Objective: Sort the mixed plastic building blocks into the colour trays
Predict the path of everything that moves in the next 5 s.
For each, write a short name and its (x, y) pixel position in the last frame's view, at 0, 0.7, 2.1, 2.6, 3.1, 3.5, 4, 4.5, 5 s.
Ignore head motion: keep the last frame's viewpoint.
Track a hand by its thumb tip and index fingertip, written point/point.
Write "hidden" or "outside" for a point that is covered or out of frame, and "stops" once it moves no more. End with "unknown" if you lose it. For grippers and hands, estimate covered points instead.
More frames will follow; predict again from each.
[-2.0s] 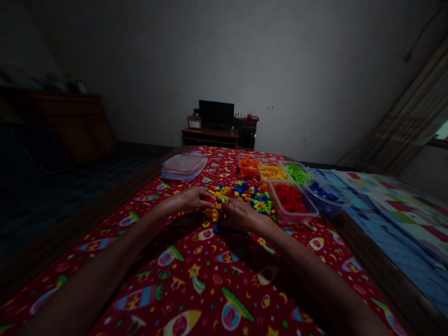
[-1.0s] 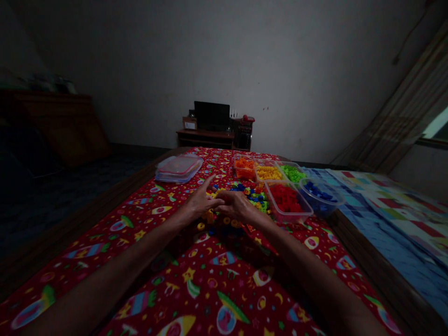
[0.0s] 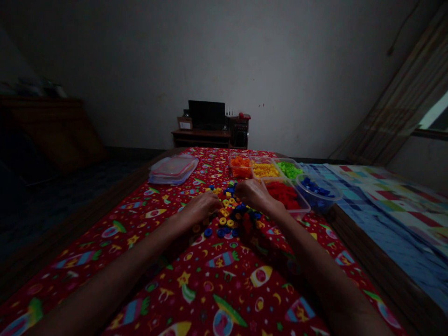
left hand: (220, 209)/(222, 212) (227, 203)/(226, 209) (215, 198)/(216, 200) (220, 198)/(216, 206) (216, 198)/(215, 202) (214, 201)/(218, 202) stops
right hand: (241, 195)/(239, 200) (228, 206)/(230, 201) (239, 196)/(231, 190) (228, 198)/(225, 200) (283, 176)/(282, 175) (261, 180)/(259, 184) (242, 200)/(241, 202) (233, 196)/(230, 196) (230, 195)/(235, 201)

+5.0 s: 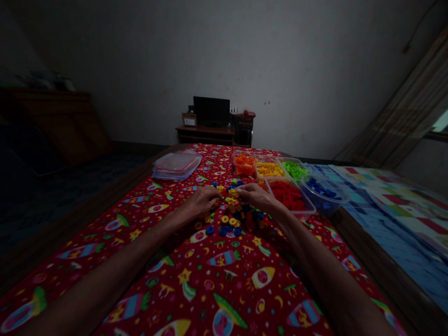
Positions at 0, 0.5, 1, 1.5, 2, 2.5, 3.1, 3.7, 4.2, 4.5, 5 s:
small yellow block: (234, 193) (231, 193) (230, 192) (242, 183) hidden hidden hidden hidden hidden hidden hidden
left hand: (217, 199)/(221, 201) (217, 200)/(222, 202) (217, 200)/(220, 203) (218, 200)/(220, 205) (218, 199)/(220, 205) (218, 199)/(220, 205) (211, 190)/(216, 192) (211, 196)/(215, 193) (210, 201)/(214, 194) (213, 195)/(215, 189) (219, 196)/(221, 186)
right hand: (233, 193)/(238, 199) (234, 196)/(231, 196) (232, 196)/(233, 199) (243, 186)/(243, 190) (274, 169)/(271, 167) (275, 162)/(268, 159) (243, 185)/(238, 185) (242, 194)/(234, 193) (239, 194)/(229, 188) (234, 195)/(227, 193) (225, 196)/(220, 199)

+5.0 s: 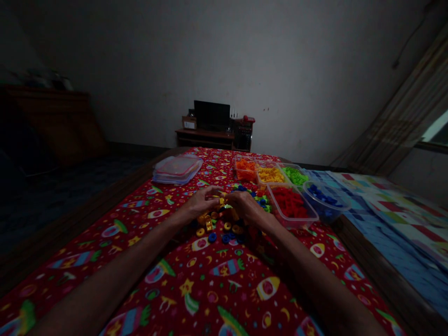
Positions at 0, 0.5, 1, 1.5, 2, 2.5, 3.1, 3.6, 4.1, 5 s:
bunch of yellow blocks: hidden (229, 196) (259, 176) hidden hidden hidden hidden hidden hidden hidden
left hand: (223, 202)/(223, 192) (220, 194)/(221, 198) (213, 196)/(217, 198) (213, 197)/(217, 199) (210, 196)/(214, 198) (214, 201)/(220, 192) (212, 204)/(216, 201) (214, 192)/(217, 191) (220, 198)/(219, 195) (216, 192)/(216, 192)
right hand: (228, 202)/(223, 205) (227, 199)/(227, 197) (257, 180)/(253, 176) (276, 170)/(272, 162) (264, 171)/(257, 170) (231, 199)/(224, 197) (227, 196)/(223, 197) (227, 189)/(230, 197) (221, 199)/(220, 197) (233, 193)/(230, 197)

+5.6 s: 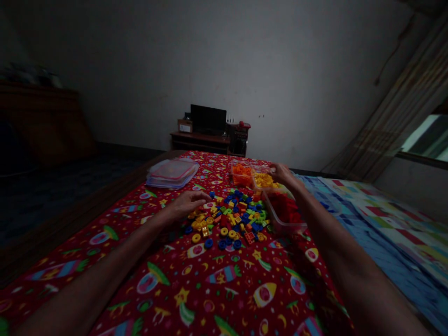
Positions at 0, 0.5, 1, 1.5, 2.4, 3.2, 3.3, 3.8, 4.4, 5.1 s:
bunch of yellow blocks: hidden hidden hidden hidden (226, 203) (219, 205) (221, 205) (269, 172) hidden hidden
left hand: (209, 203)/(210, 203) (202, 218)/(209, 215) (209, 210)/(210, 211) (206, 205)/(205, 206) (212, 206)/(211, 207) (218, 205)/(220, 200) (220, 205)/(222, 198) (210, 205)/(215, 204) (215, 216)/(215, 219) (213, 213)/(217, 208)
right hand: (268, 173)/(268, 169) (232, 208)/(228, 212) (231, 212)/(229, 216) (219, 215)/(214, 214) (230, 203)/(226, 210) (219, 207)/(214, 208) (219, 206)/(217, 209) (270, 173)/(266, 175) (229, 213)/(228, 216) (227, 228)/(221, 227)

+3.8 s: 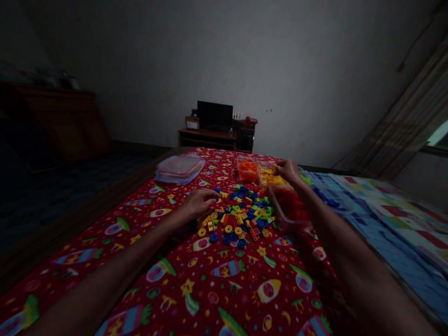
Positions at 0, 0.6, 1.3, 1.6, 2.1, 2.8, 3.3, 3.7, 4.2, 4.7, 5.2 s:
left hand: (216, 201)/(221, 200) (221, 211)/(221, 214) (219, 208)/(223, 203) (219, 210)/(224, 206) (219, 209)/(223, 208) (226, 203)/(226, 200) (228, 201)/(228, 199) (222, 196)/(224, 198) (211, 193)/(214, 194) (213, 194)/(215, 196) (208, 200)/(209, 198)
right hand: (277, 169)/(273, 171) (234, 208)/(234, 212) (232, 224)/(227, 223) (234, 223)/(232, 218) (227, 219)/(225, 219) (228, 207)/(227, 210) (230, 205)/(226, 206) (235, 203)/(233, 205) (244, 199)/(243, 204) unknown

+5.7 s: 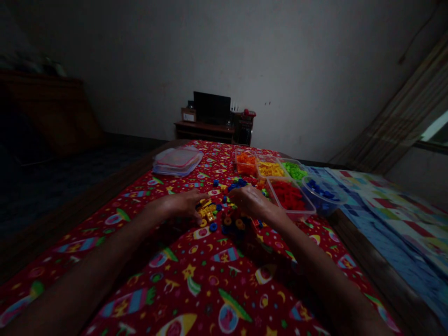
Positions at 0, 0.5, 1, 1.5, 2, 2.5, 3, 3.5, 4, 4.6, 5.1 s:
left hand: (200, 223)/(211, 199) (219, 210)/(226, 200) (205, 221)/(206, 218) (220, 197)/(221, 190) (229, 199)/(229, 193) (212, 198)/(215, 194) (212, 204)/(216, 200) (215, 208)/(224, 198) (216, 206)/(216, 206) stops
right hand: (237, 200)/(235, 206) (232, 208)/(228, 207) (226, 218)/(225, 212) (234, 196)/(227, 190) (230, 204)/(226, 205) (265, 157)/(264, 154) (241, 190)/(236, 194) (232, 205)/(229, 203) (232, 205)/(233, 205) (226, 211)/(228, 209) (230, 207)/(229, 208)

